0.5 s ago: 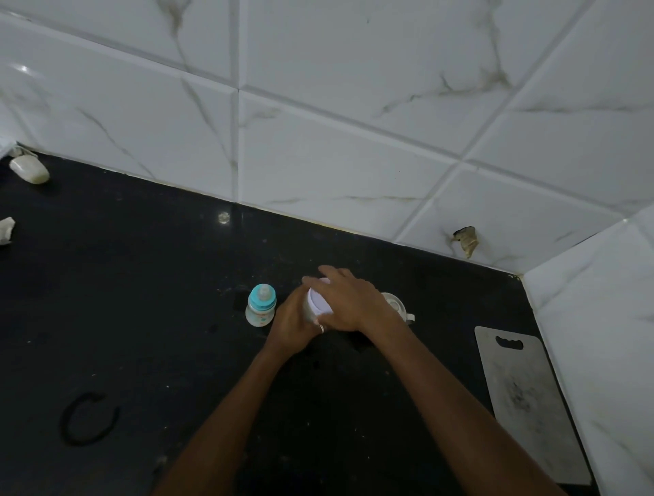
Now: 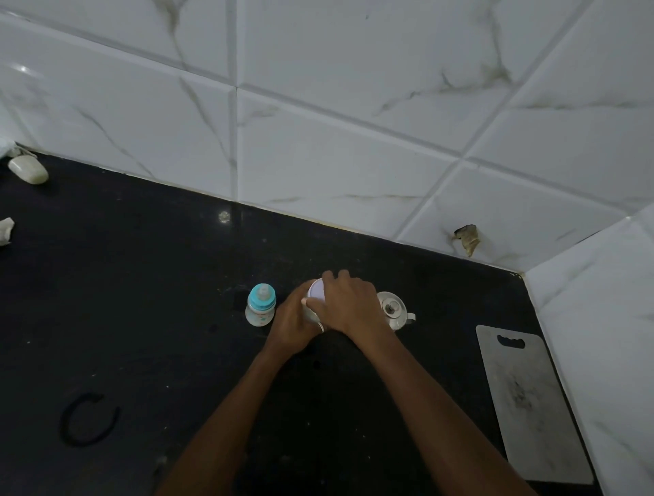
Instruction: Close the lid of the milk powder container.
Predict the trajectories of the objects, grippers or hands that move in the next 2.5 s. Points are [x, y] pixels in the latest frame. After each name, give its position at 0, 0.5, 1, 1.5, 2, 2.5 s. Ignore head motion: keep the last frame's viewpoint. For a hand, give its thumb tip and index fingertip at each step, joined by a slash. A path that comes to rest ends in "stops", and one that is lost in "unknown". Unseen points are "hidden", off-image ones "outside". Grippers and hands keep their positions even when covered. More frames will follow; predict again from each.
left hand: [325, 321]/[315, 287] [291, 309]/[286, 297] [319, 322]/[310, 288] [321, 322]/[316, 292] [326, 324]/[314, 288] [328, 323]/[316, 288]
right hand: [305, 299]/[328, 276] [329, 318]/[309, 283] [319, 318]/[310, 276] stops

